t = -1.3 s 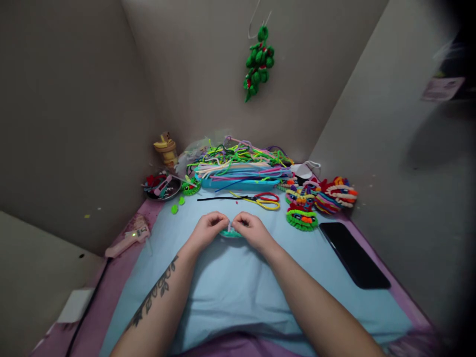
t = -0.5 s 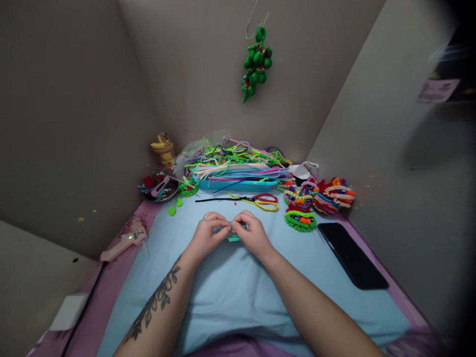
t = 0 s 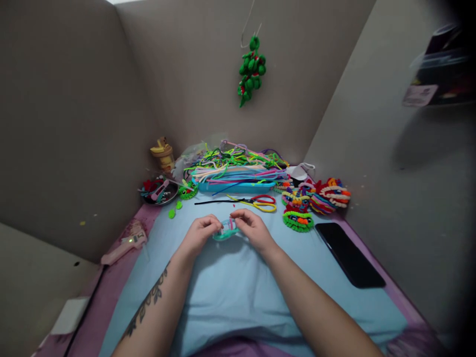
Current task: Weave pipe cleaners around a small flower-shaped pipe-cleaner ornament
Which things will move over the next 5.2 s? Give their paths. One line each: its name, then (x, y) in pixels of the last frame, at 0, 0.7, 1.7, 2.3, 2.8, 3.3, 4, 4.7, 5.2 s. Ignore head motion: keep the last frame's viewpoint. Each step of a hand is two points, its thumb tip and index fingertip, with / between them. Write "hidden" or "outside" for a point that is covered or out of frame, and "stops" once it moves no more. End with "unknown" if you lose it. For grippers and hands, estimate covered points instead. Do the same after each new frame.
teal and pink pipe-cleaner flower ornament: (225, 231) (228, 238) (234, 215) (225, 216) (225, 218) (225, 216) (226, 216) (228, 219) (231, 217)
left hand: (221, 226)/(221, 232) (221, 231)/(222, 236) (226, 221)/(222, 206) (218, 215)/(219, 207) (218, 217)/(216, 204) (220, 220)/(216, 205) (222, 220)/(219, 211) (228, 224)/(224, 212) (231, 227)/(230, 211)
right hand: (235, 220)/(232, 217) (230, 231)/(234, 233) (241, 212)/(241, 210) (236, 220)/(236, 217) (235, 221)/(233, 218) (233, 223)/(234, 220) (235, 219)/(235, 213) (236, 217)/(241, 222) (240, 216)/(240, 219)

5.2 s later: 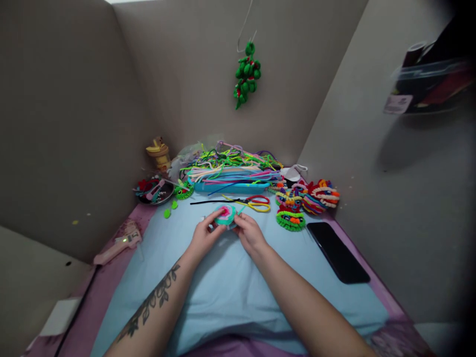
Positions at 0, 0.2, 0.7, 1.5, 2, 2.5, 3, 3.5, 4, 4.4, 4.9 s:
teal and pink pipe-cleaner flower ornament: (225, 216) (225, 216) (227, 212) (222, 211) (216, 210) (218, 215) (222, 214) (224, 213) (225, 212) (224, 211) (219, 209)
left hand: (226, 226)/(224, 210) (224, 225)/(223, 213) (223, 224)/(217, 206) (225, 222)/(222, 214) (218, 217)/(214, 210) (220, 218)/(217, 211) stops
right hand: (234, 215)/(234, 218) (233, 216)/(233, 220) (236, 213)/(238, 219) (228, 218)/(233, 226) (237, 217)/(235, 213) (237, 220)/(233, 222) (230, 220)/(230, 221) (227, 222)/(225, 222) (224, 222)/(223, 216) (230, 222)/(230, 225) (233, 220)/(232, 217)

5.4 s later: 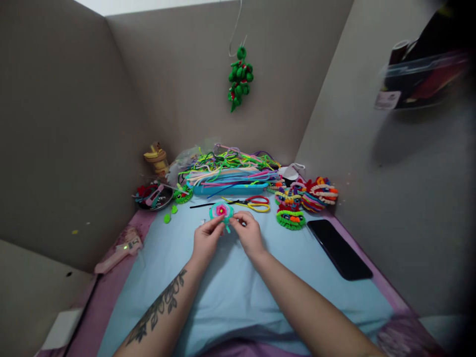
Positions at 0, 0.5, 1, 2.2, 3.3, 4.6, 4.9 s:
teal and pink pipe-cleaner flower ornament: (222, 212) (225, 215) (218, 213) (226, 209) (219, 163) (224, 158) (221, 156)
left hand: (225, 224)/(224, 216) (226, 225)/(225, 217) (219, 220)/(218, 214) (226, 220)/(216, 203) (219, 167)/(217, 158) (226, 166)/(224, 162) (221, 163)/(218, 160)
right hand: (231, 218)/(232, 219) (230, 219)/(231, 225) (226, 223)/(227, 226) (233, 214)/(234, 217) (232, 163)/(235, 167) (237, 161)/(240, 161) (239, 161)/(242, 160)

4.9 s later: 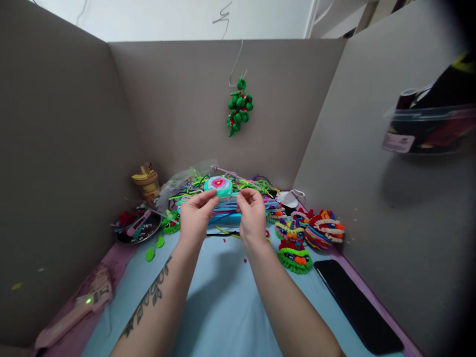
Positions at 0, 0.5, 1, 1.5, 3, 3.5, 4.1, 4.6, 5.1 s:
teal and pink pipe-cleaner flower ornament: (219, 187) (216, 185) (223, 188) (222, 188) (228, 195) (224, 190) stops
left hand: (219, 197)/(215, 192) (216, 196)/(211, 191) (223, 200)/(217, 194) (223, 200)/(217, 194) (229, 202)/(224, 198) (226, 203)/(222, 202) (226, 202)/(221, 200) (229, 204)/(225, 203) (223, 199)/(217, 197)
right hand: (239, 195)/(242, 193) (231, 198)/(225, 190) (230, 197)/(228, 196) (235, 197)/(232, 188) (235, 195)/(233, 205) (229, 198)/(229, 202) (235, 196)/(232, 193) (238, 195)/(232, 199) (232, 203)/(231, 197)

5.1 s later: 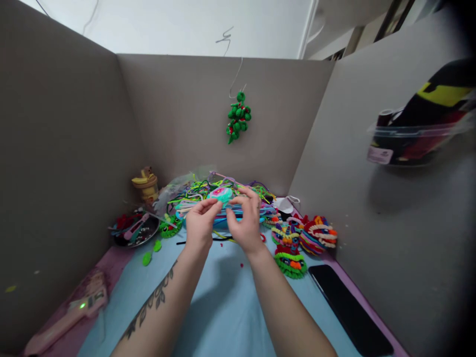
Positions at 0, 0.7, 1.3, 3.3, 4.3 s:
left hand: (223, 203)/(217, 201) (232, 208)/(226, 206) stops
right hand: (231, 207)/(230, 202) (242, 199)/(243, 203) unknown

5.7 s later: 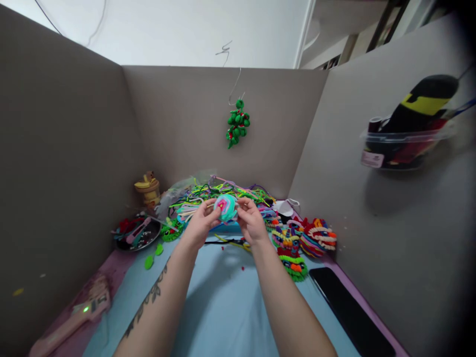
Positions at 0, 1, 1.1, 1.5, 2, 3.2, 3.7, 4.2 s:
teal and pink pipe-cleaner flower ornament: (225, 207) (220, 207) (220, 207) (218, 207) (211, 204) (234, 205) (221, 212) (225, 215)
right hand: (237, 209)/(241, 204) (230, 210)/(235, 207) (231, 210)/(235, 207) (230, 212)/(230, 203) (252, 199)/(246, 203) unknown

